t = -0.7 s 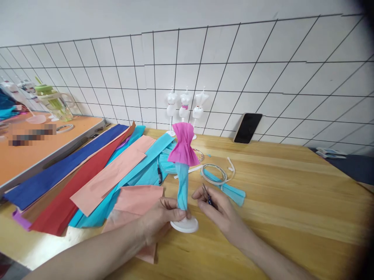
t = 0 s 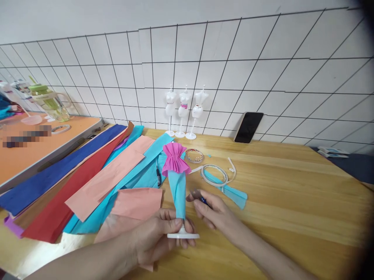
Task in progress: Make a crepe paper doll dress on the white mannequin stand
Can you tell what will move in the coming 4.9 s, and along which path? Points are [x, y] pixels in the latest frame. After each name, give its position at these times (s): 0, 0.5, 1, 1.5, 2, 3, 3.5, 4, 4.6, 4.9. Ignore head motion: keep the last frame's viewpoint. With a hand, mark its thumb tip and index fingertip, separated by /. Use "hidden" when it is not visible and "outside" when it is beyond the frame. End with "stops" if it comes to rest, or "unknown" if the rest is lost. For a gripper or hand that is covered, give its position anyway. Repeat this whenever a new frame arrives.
white mannequin stand with magenta and turquoise paper dress: [177, 180] [178, 187] [176, 189] [174, 189] [175, 191] [178, 184] [180, 186] [182, 187] stops
small blue-handled thread snips: [200, 198] [197, 199] [195, 203] [192, 203] [192, 204] [193, 204] [193, 207] [192, 209] stops
left hand: [185, 217]/[193, 233] [185, 221]/[192, 222] [178, 205]/[178, 216] [177, 203]/[176, 210] [181, 202]/[179, 208] [185, 212]/[181, 218] [186, 213]/[182, 220] [188, 215]/[183, 222] [188, 218]/[183, 224] [188, 217]/[184, 224]
right hand: [193, 198]/[188, 203] [200, 197]/[206, 214] [199, 198]/[209, 219] [196, 196]/[204, 213] [197, 198]/[205, 214] [197, 200]/[200, 214] [197, 203]/[202, 218] [195, 207]/[208, 224] [195, 210]/[206, 225] [194, 209]/[200, 225]

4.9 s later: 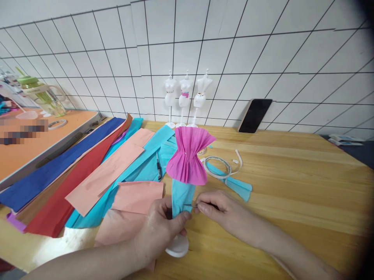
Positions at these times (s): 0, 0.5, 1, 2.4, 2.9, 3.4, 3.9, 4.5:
white mannequin stand with magenta and turquoise paper dress: [185, 182] [182, 180] [182, 179] [211, 151] [196, 152] [170, 181] [172, 182] [175, 186]
small blue-handled thread snips: [195, 205] [194, 206] [197, 203] [204, 173] [197, 166] [181, 178] [185, 182] [193, 188]
left hand: [190, 212]/[186, 218] [192, 210]/[185, 216] [192, 209]/[185, 214] [177, 168]/[178, 173] [185, 189]/[181, 175] [169, 193]/[168, 196] [169, 193]/[173, 212] [177, 205]/[185, 216]
right hand: [197, 203]/[203, 219] [196, 204]/[208, 220] [199, 199]/[205, 214] [187, 167]/[199, 181] [182, 166]/[188, 172] [171, 189]/[177, 188] [175, 193]/[183, 196] [178, 194]/[189, 199]

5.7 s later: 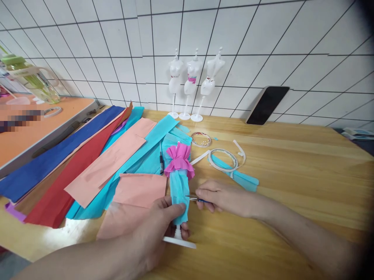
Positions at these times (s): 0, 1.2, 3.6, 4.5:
white mannequin stand with magenta and turquoise paper dress: [179, 183] [227, 157] [222, 159] [220, 159]
small blue-handled thread snips: [198, 200] [237, 184] hidden [230, 187]
left hand: [185, 203]/[183, 205] [233, 187]/[223, 197] [224, 190]/[219, 196] [225, 188]/[217, 195]
right hand: [195, 192]/[202, 211] [240, 180]/[256, 198] unknown

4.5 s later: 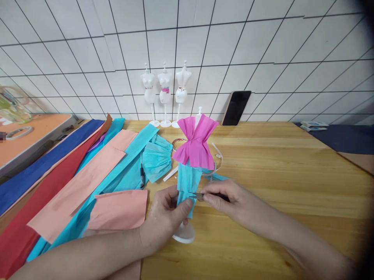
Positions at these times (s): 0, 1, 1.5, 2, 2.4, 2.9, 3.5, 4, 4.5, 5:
white mannequin stand with magenta and turquoise paper dress: [192, 168] [194, 170] [195, 170] [193, 170] [193, 171] [197, 174] [199, 175] [198, 175] [178, 158] [181, 167]
small blue-handled thread snips: [203, 197] [201, 200] [202, 200] [201, 202] [201, 203] [199, 206] [197, 204] [199, 204] [195, 211] [192, 216]
left hand: [196, 199]/[192, 207] [201, 206]/[195, 207] [202, 207]/[196, 210] [199, 208]/[195, 207] [201, 210]/[196, 208] [198, 211]/[194, 212] [198, 209]/[196, 209] [196, 212]/[194, 212] [189, 193]/[182, 195] [180, 200]/[196, 203]

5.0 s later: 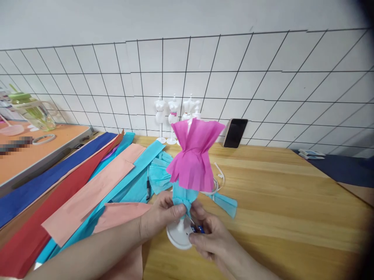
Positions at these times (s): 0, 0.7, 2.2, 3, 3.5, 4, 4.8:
white mannequin stand with magenta and turquoise paper dress: [189, 180] [182, 172] [213, 193] [215, 189] [203, 178] [202, 175] [205, 177]
small blue-handled thread snips: [196, 228] [201, 215] [227, 207] [229, 204] [220, 203] [217, 204] [212, 205]
left hand: [188, 207]/[200, 214] [186, 197]/[194, 202] [183, 194]/[211, 235] [211, 225]/[203, 224] [201, 213]/[200, 224] [199, 209]/[196, 217] [201, 212]/[197, 221]
right hand: [186, 234]/[187, 224] [192, 216]/[191, 217] [206, 203]/[212, 214] [205, 196]/[213, 207] [222, 195]/[213, 200] unknown

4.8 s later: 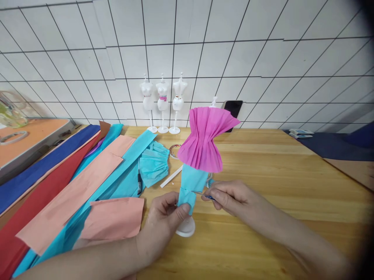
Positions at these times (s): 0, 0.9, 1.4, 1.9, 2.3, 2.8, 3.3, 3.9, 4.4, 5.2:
white mannequin stand with magenta and turquoise paper dress: [198, 166] [199, 167] [201, 168] [201, 169] [200, 169] [198, 166] [189, 161] [179, 159] [182, 158] [186, 162]
small blue-handled thread snips: [206, 196] [204, 196] [204, 196] [204, 197] [203, 196] [234, 185] [213, 205] [196, 199] [204, 208] [189, 239]
left hand: [194, 206]/[190, 213] [194, 206]/[190, 215] [194, 205]/[191, 213] [193, 207]/[193, 213] [193, 206]/[192, 212] [187, 200]/[188, 216] [181, 196]/[183, 207] [178, 195]/[185, 195] [167, 184]/[168, 197] [162, 185]/[171, 203]
right hand: [207, 191]/[222, 212] [207, 191]/[223, 209] [208, 191]/[223, 209] [207, 193]/[220, 210] [206, 193]/[220, 211] [208, 191]/[218, 196] [190, 202]/[195, 210] [180, 195]/[189, 208] [180, 205]/[187, 211] [180, 227]/[174, 223]

